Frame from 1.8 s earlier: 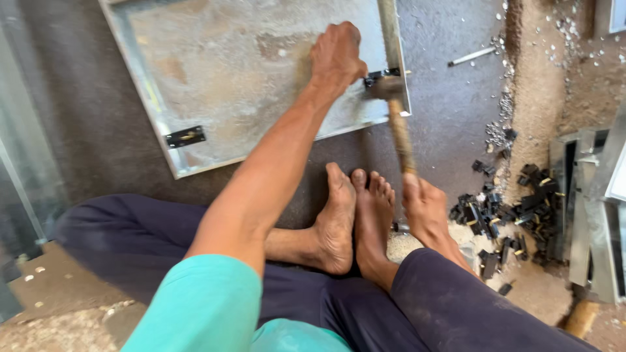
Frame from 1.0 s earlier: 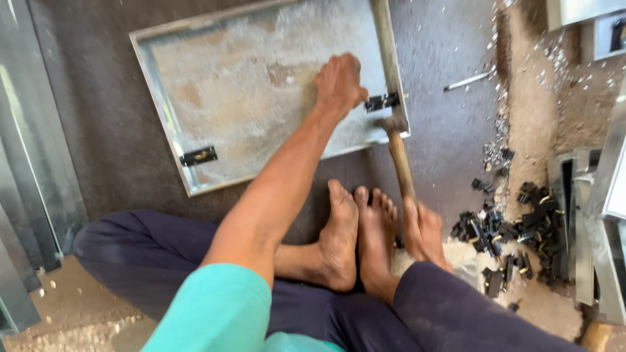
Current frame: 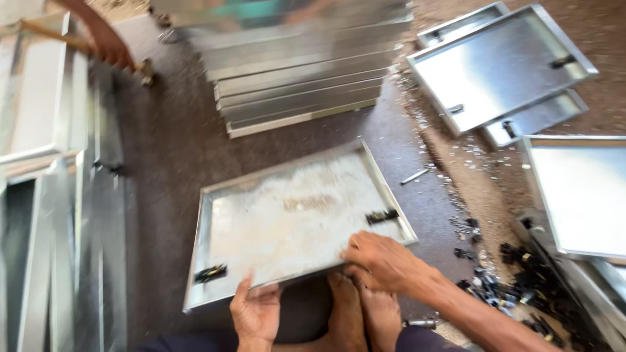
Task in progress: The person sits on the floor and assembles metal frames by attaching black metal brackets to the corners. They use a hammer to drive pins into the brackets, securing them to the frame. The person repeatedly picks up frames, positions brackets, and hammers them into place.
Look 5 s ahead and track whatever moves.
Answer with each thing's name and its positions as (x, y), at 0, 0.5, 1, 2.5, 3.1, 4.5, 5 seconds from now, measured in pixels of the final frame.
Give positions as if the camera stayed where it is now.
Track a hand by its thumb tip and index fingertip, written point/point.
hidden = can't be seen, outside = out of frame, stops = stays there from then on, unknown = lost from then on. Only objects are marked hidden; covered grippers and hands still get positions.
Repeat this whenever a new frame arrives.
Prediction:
dull galvanized metal tray frame: (295, 223) outside (559, 34) (515, 41) (515, 41) hidden hidden
shiny streaked metal tray frame: (582, 196) (582, 196) (582, 196) (498, 206) (289, 209) (256, 221) (256, 221)
left hand: (253, 277)/(261, 269) (509, 211)/(505, 195) unknown
right hand: (354, 273)/(350, 260) (623, 151)/outside (524, 65)/(531, 63) (462, 266)/(459, 248) (357, 242)/(349, 233) (515, 268)/(523, 269) (544, 268)/(565, 262)

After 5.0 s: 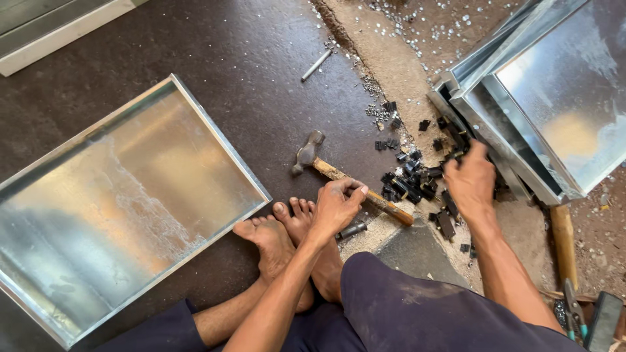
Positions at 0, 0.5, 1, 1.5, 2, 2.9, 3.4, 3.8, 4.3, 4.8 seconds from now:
wooden-handled hammer: (350, 184) (350, 184) (350, 184) (350, 184) (350, 184) (307, 164) (244, 119) (291, 113) (367, 164) (315, 148)
thin steel punch: (316, 66) (316, 66) (316, 66) (316, 66) (316, 66) (316, 66) (316, 66) (318, 59) (322, 49) (190, 91)
black latch bracket with brass pin: hidden (314, 178) (178, 156) (182, 125) (188, 122) (193, 121) (196, 123) (181, 123) (190, 112) (190, 112)
left hand: (366, 186)/(364, 189) (323, 179)/(320, 162) (182, 168)/(163, 151) (179, 138)/(167, 124) (180, 135)/(168, 124) (184, 133)/(176, 126) (182, 132)/(179, 134) (177, 132)/(160, 121) (296, 66)/(286, 41) (182, 102)/(176, 91)
right hand: (450, 160)/(469, 147) (424, 142)/(424, 139) (369, 133)/(370, 128) (201, 102)/(190, 96) (190, 125)/(202, 122) (316, 191)/(323, 179) (259, 155)/(283, 165) (295, 159)/(311, 171) (371, 199)/(372, 216) (332, 177)/(341, 192)

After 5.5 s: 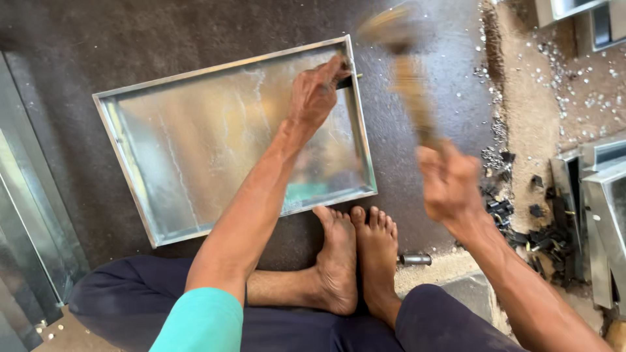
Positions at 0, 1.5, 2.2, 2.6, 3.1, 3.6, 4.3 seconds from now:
shiny streaked metal tray frame: (240, 140) (240, 140) (240, 140) (240, 140) (240, 140) (240, 140) (237, 117)
wooden-handled hammer: (415, 98) (429, 177) (561, 113) (432, 169) (475, 184) stops
thin steel punch: (344, 65) (464, 68) stops
thick flared steel punch: (415, 259) (344, 59) (344, 62) (347, 74) (401, 107) stops
black latch bracket with brass pin: (344, 81) (344, 81) (344, 81) (340, 74) (334, 65) (336, 80) (346, 65)
left hand: (332, 75)/(342, 62) (339, 66)/(340, 46) (338, 70)/(339, 51) (333, 78)/(338, 67) (337, 80)/(326, 65) (315, 135)/(308, 118) (282, 138)/(260, 144)
right hand: (423, 154)/(431, 177) (444, 210)/(442, 232) (425, 156)/(425, 171) (446, 201)/(455, 205) (486, 49)/(487, 41) (489, 61)/(488, 63) (332, 102)/(334, 89)

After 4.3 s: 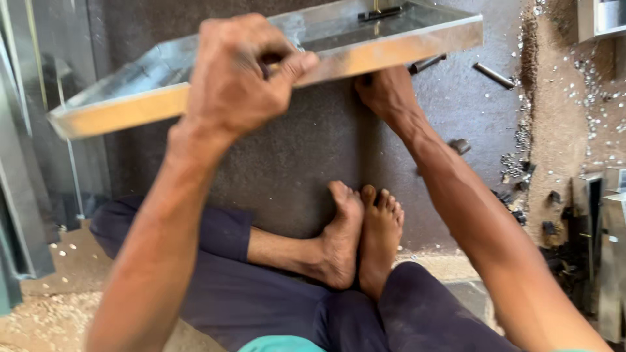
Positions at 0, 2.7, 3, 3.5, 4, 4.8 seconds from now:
shiny streaked metal tray frame: (274, 61) (274, 89) stops
wooden-handled hammer: (460, 152) (409, 95) (459, 100) (387, 112) (398, 102) (402, 129)
black latch bracket with brass pin: (380, 14) (377, 62) (380, 61) (381, 58) (376, 61) (382, 62)
left hand: (313, 69)/(292, 73) (360, 56)/outside (363, 56)/outside (364, 57)/outside (365, 56)/outside (366, 63)/outside
right hand: (359, 79)/(364, 67) (419, 140)/(415, 162) (430, 138)/(420, 144) (403, 148)/(403, 177) (410, 139)/(408, 168) (420, 168)/(415, 192)

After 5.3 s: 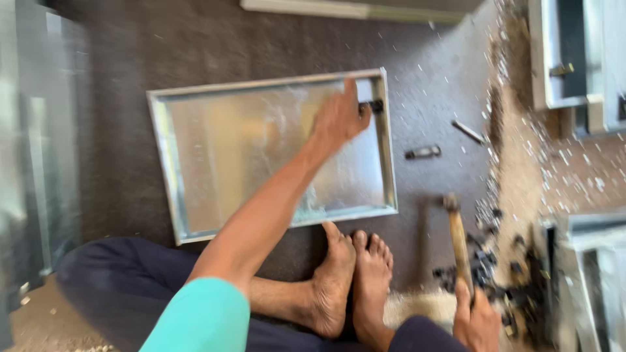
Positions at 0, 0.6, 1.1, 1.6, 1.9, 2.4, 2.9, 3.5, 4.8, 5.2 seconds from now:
shiny streaked metal tray frame: (276, 154) (414, 64) (270, 156) (269, 135) stops
wooden-handled hammer: (459, 246) (448, 249) (439, 251) (439, 251) (439, 251) (439, 251) (439, 251) (439, 251) (387, 194) (440, 269)
black latch bracket with brass pin: (371, 107) (283, 147) (169, 199) (189, 181) stops
black latch bracket with brass pin: hidden hidden hidden hidden hidden (325, 172) (346, 172) (356, 170) (362, 173) (374, 175)
left hand: (370, 115)/(350, 92) (300, 101)/(270, 60) (234, 222)/(239, 215) (345, 216)/(334, 208) (384, 238)/(378, 232) (317, 180)/(322, 157) (337, 175)/(341, 166) (350, 181)/(348, 163) (353, 175)/(352, 169) (411, 162)/(421, 151)
right hand: (461, 284)/(466, 298) (385, 219)/(401, 195) (378, 225)/(372, 214) (502, 271)/(514, 265) (501, 274)/(509, 273) (481, 178)/(484, 176) (397, 182)/(393, 175) (371, 181)/(376, 184) (401, 238)/(398, 251) (443, 307)/(434, 322)

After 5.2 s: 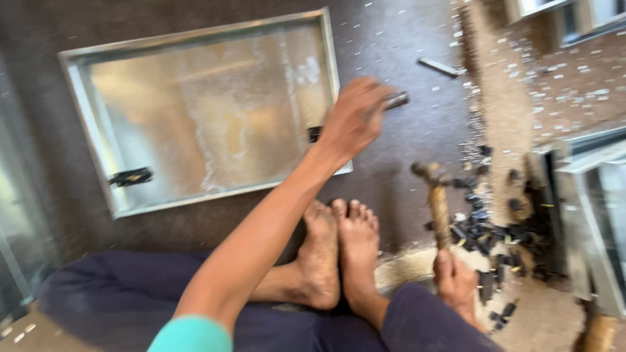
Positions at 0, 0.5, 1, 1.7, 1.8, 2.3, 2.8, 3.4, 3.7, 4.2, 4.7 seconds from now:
wooden-handled hammer: (439, 215) (424, 224) (420, 192) (418, 158) (397, 155) (439, 201) (418, 190) (470, 141) (384, 169) (443, 223) (443, 223)
thin steel punch: (439, 67) (385, 42) (340, 108) (343, 119) (343, 115) (392, 162) (442, 210) stops
thick flared steel punch: (393, 101) (393, 101) (393, 101) (393, 101) (393, 101) (408, 92) (344, 111) (343, 105) (343, 114) (379, 178) (379, 178)
black latch bracket with brass pin: (316, 134) (316, 134) (316, 134) (316, 134) (316, 134) (316, 134) (316, 134) (316, 134) (316, 134) (334, 123) (334, 119)
left hand: (379, 107)/(387, 93) (389, 65)/(397, 37) (332, 119)/(339, 100) (334, 121)/(342, 107) (334, 116)/(338, 103) (414, 103)/(407, 84) (333, 118)/(342, 99) (334, 120)/(337, 100) (325, 117)/(335, 102) (332, 126)/(328, 121) (312, 177)/(301, 164)
right hand: (440, 252)/(434, 269) (432, 257)/(432, 273) (429, 232)/(423, 252) (420, 197)/(417, 202) (418, 198)/(419, 210) (444, 236)/(439, 258) (431, 227)/(427, 245) (425, 213)/(420, 225) (400, 217)/(398, 229) (472, 175)/(475, 184) (488, 94)/(486, 96)

